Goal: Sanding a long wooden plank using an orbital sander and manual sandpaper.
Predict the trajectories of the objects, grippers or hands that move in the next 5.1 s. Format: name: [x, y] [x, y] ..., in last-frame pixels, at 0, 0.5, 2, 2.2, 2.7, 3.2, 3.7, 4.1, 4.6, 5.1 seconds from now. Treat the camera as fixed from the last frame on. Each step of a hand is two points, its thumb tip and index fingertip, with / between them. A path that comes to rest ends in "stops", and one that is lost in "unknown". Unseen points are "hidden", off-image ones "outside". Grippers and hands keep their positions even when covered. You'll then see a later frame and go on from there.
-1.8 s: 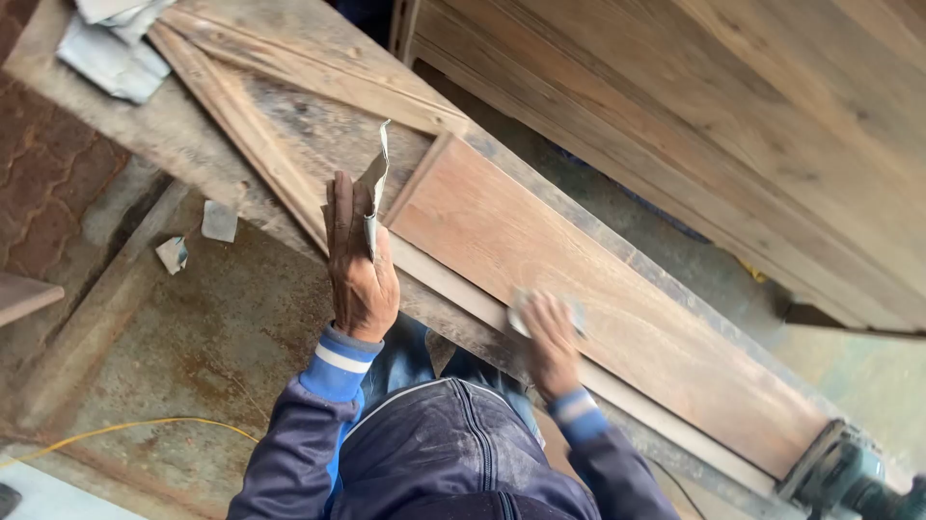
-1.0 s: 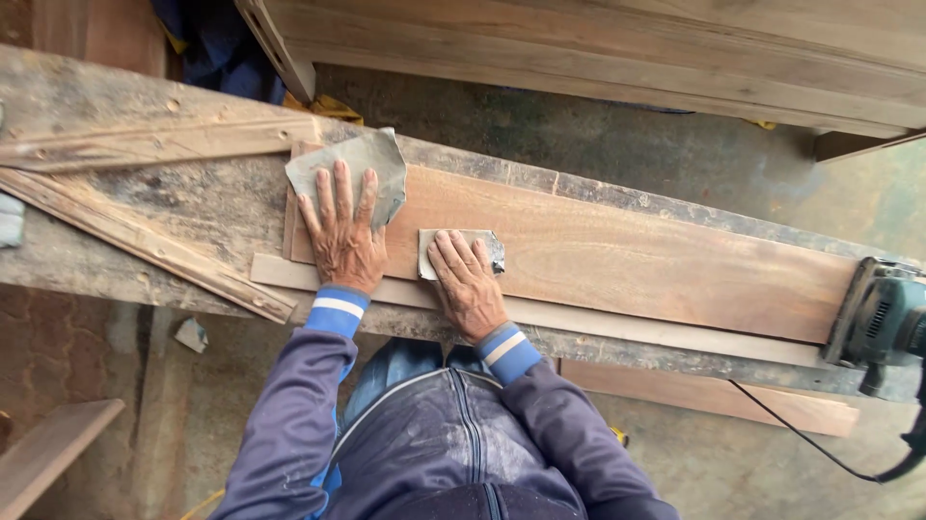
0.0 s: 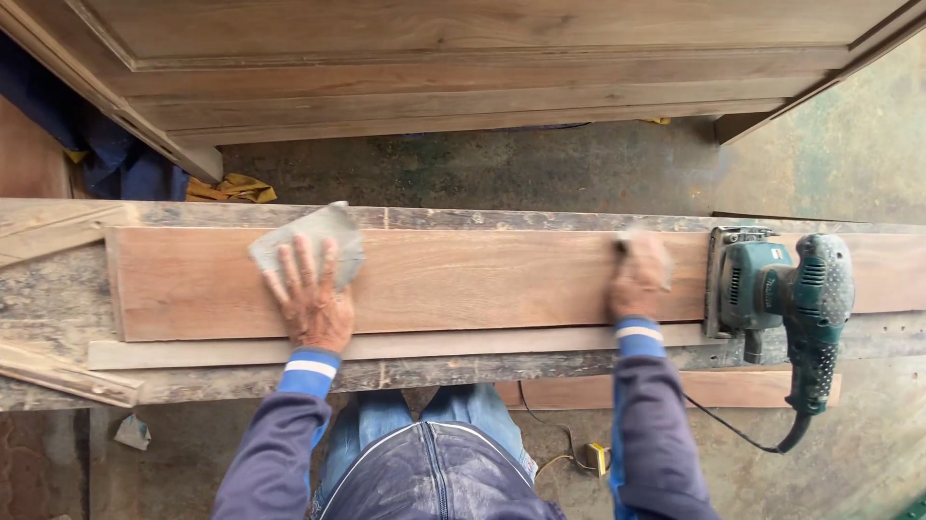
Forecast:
teal orbital sander: [781, 293] [781, 293] [781, 293] [769, 306] [745, 285] [660, 273] [587, 259] [535, 254] [446, 260] [349, 266]
large grey sandpaper sheet: [311, 248] [343, 245] [519, 266] [627, 209] [864, 224] [750, 212] [645, 185] [573, 176] [451, 174] [324, 169]
small folded sandpaper: [644, 257] [620, 315] [527, 286] [635, 228] [848, 238] [742, 229] [637, 201] [566, 191] [444, 190] [321, 187]
left hand: [347, 284]/[328, 239] [376, 279]/[363, 236] [519, 277]/[521, 265] [627, 227]/[629, 215] [819, 250]/[847, 224] [695, 238]/[715, 208] [602, 223]/[604, 188] [536, 219]/[531, 182] [429, 222]/[406, 184] [315, 219]/[282, 189]
right hand: [632, 255]/[634, 232] [609, 326]/[604, 304] [695, 314]/[729, 285] [765, 338]/[791, 326] [757, 318]/[766, 291] [683, 296]/[692, 270] [607, 284]/[613, 252] [557, 282]/[557, 249] [467, 288]/[465, 254] [370, 294]/[370, 255]

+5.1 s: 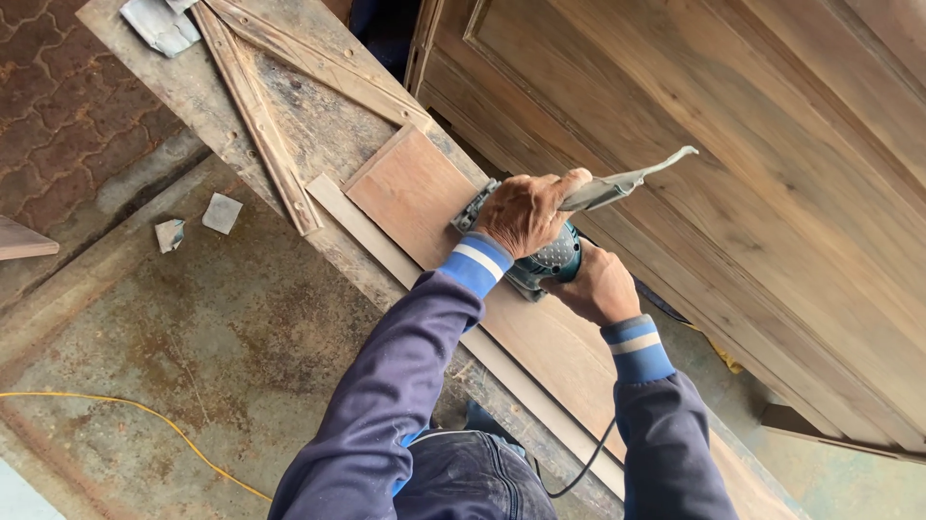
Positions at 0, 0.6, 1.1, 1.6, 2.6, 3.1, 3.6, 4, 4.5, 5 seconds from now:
teal orbital sander: [538, 254] [436, 154] [437, 161] [545, 255] [776, 484] outside [749, 482] [691, 441] [595, 383] [506, 315]
large grey sandpaper sheet: [619, 183] [497, 47] [500, 47] [623, 169] outside outside outside [791, 430] [681, 339] [581, 243]
small folded sandpaper: [603, 192] [486, 67] [488, 69] [608, 181] outside outside outside [771, 437] [660, 348] [565, 254]
left hand: [570, 207]/[581, 173] [454, 89]/[456, 64] [455, 91]/[452, 69] [576, 196]/[572, 176] [860, 498]/[883, 493] outside [814, 494]/[818, 483] [721, 413]/[738, 401] [615, 334]/[627, 323] [527, 255]/[531, 238]
right hand: [545, 285]/[564, 260] [452, 196]/[474, 170] [453, 203]/[472, 170] [547, 285]/[564, 256] outside/[801, 516] outside outside/[778, 485] [693, 463]/[708, 425] [601, 404]/[619, 377] [517, 339]/[532, 313]

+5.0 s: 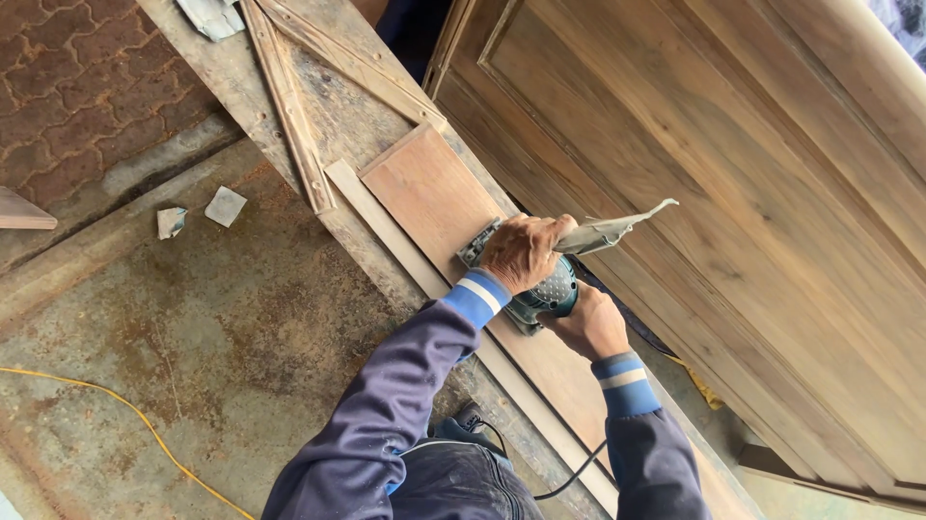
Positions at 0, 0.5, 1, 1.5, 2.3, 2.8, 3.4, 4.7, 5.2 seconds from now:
teal orbital sander: [538, 289] [465, 221] [418, 171] [481, 237] [662, 438] [723, 500] [678, 472] [482, 298] [400, 188]
large grey sandpaper sheet: [608, 231] [516, 127] [448, 54] [535, 141] [786, 442] outside outside [549, 256] [447, 116]
small folded sandpaper: [593, 240] [507, 141] [444, 75] [526, 156] [766, 453] outside outside [527, 268] [437, 125]
left hand: [557, 241]/[564, 224] [482, 155]/[473, 142] [424, 83]/[417, 82] [501, 169]/[492, 154] [720, 437]/[730, 427] outside [752, 498]/[760, 487] [494, 269]/[507, 245] [408, 134]/[402, 116]
right hand: [542, 318]/[556, 297] [470, 249]/[492, 233] [424, 207]/[452, 184] [485, 268]/[504, 244] [675, 489]/[690, 473] outside outside/[718, 518] [494, 331]/[518, 318] [405, 216]/[431, 197]

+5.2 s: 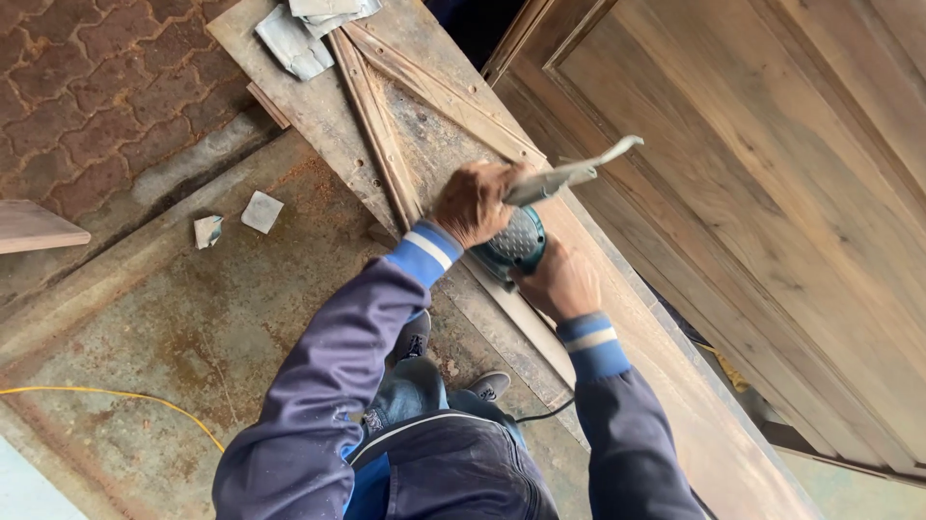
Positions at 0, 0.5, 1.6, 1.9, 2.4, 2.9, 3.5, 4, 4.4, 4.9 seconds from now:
teal orbital sander: [509, 243] [525, 277] [702, 466] [688, 445] [601, 347] [499, 240] [517, 277] [498, 237] [464, 256] [533, 228]
large grey sandpaper sheet: [567, 176] [590, 210] outside [837, 497] [699, 308] [561, 150] [598, 210] [567, 149] [515, 169] [616, 141]
small folded sandpaper: [556, 183] [576, 219] outside [820, 506] [681, 318] [550, 160] [582, 221] [557, 158] [505, 179] [601, 152]
left hand: [521, 188]/[521, 173] [531, 230]/[544, 209] [795, 497]/[795, 488] [777, 470]/[781, 459] [629, 316]/[643, 305] [512, 178]/[510, 160] [540, 238]/[544, 208] [521, 177]/[516, 152] [468, 203]/[467, 178] [561, 169]/[560, 145]
right hand: [513, 271]/[536, 250] [525, 309]/[545, 285] outside/[739, 518] [709, 510]/[722, 498] [600, 382]/[619, 358] [500, 271]/[529, 249] [515, 308]/[539, 288] [499, 269]/[522, 247] [468, 288]/[489, 261] [527, 257]/[547, 246]

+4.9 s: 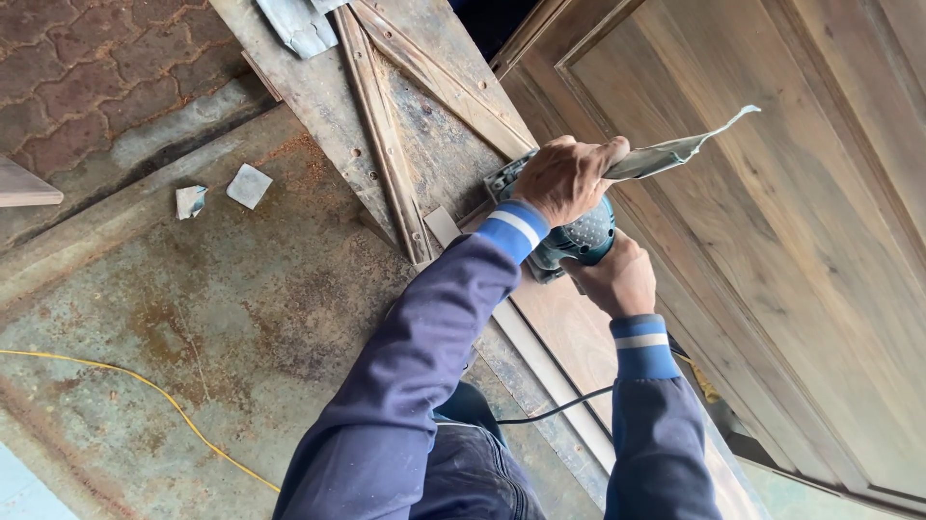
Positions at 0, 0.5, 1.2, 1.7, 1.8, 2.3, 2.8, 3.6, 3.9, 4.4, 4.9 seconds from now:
teal orbital sander: [573, 231] [591, 213] [503, 238] [569, 331] [580, 350] [599, 368] [549, 298] [557, 241] [586, 241] [652, 325] [683, 393]
large grey sandpaper sheet: [671, 152] [689, 130] [558, 148] [654, 280] [678, 310] [722, 356] [628, 236] [641, 153] [680, 157] [768, 294] [814, 395]
small folded sandpaper: [654, 162] [673, 139] [546, 163] [635, 291] [659, 320] [701, 369] [614, 246] [627, 166] [665, 168] [749, 303] [795, 405]
left hand: [608, 174]/[614, 151] [631, 154]/[637, 128] [516, 170]/[515, 163] [592, 294]/[600, 278] [612, 320]/[621, 306] [649, 353]/[657, 346] [571, 257]/[578, 237] [588, 181]/[585, 161] [624, 182]/[630, 158] [701, 303]/[713, 283] [751, 384]/[757, 380]
right hand: [564, 260]/[583, 250] [583, 244]/[602, 239] [507, 273]/[530, 246] [565, 360]/[585, 336] [582, 382]/[606, 355] [610, 412]/[634, 389] [549, 331]/[578, 313] [554, 273]/[582, 253] [583, 272]/[608, 253] [650, 360]/[665, 347] [691, 439]/[708, 427]

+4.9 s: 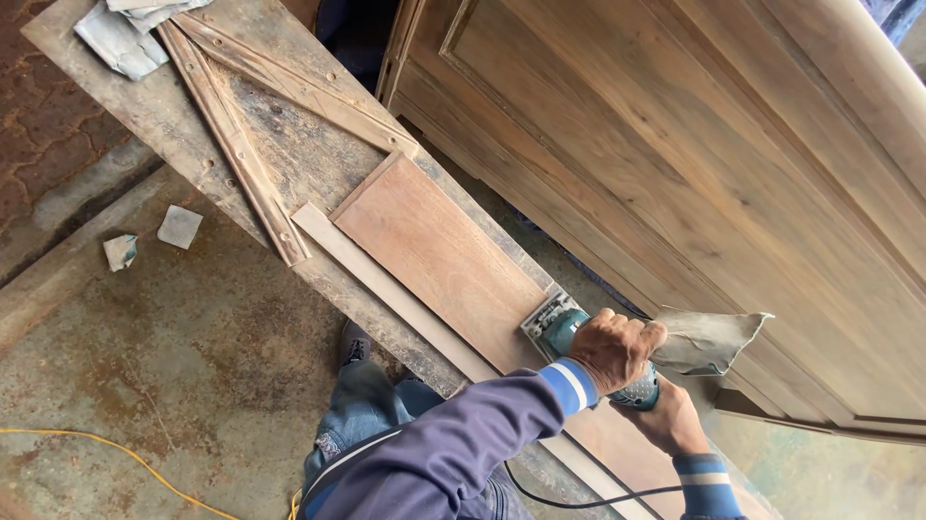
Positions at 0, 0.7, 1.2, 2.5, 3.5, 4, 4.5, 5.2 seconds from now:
teal orbital sander: [596, 361] [495, 292] [403, 208] [440, 307] [452, 322] [383, 294] [500, 358] [583, 373]
large grey sandpaper sheet: [703, 341] [566, 229] [449, 99] [503, 242] [505, 267] [409, 201] [573, 303] [678, 331]
small folded sandpaper: [687, 354] [553, 242] [441, 114] [489, 255] [490, 281] [403, 218] [558, 318] [661, 343]
left hand: [647, 341]/[649, 336] [515, 251]/[518, 238] [415, 133]/[401, 117] [454, 258]/[451, 252] [463, 277]/[460, 274] [378, 229]/[371, 219] [520, 319]/[521, 313] [621, 348]/[626, 333]
right hand: [616, 405]/[634, 389] [499, 323]/[521, 299] [410, 240]/[434, 217] [444, 341]/[461, 314] [462, 360]/[491, 331] [388, 323]/[420, 297] [504, 391]/[520, 367] [590, 402]/[607, 399]

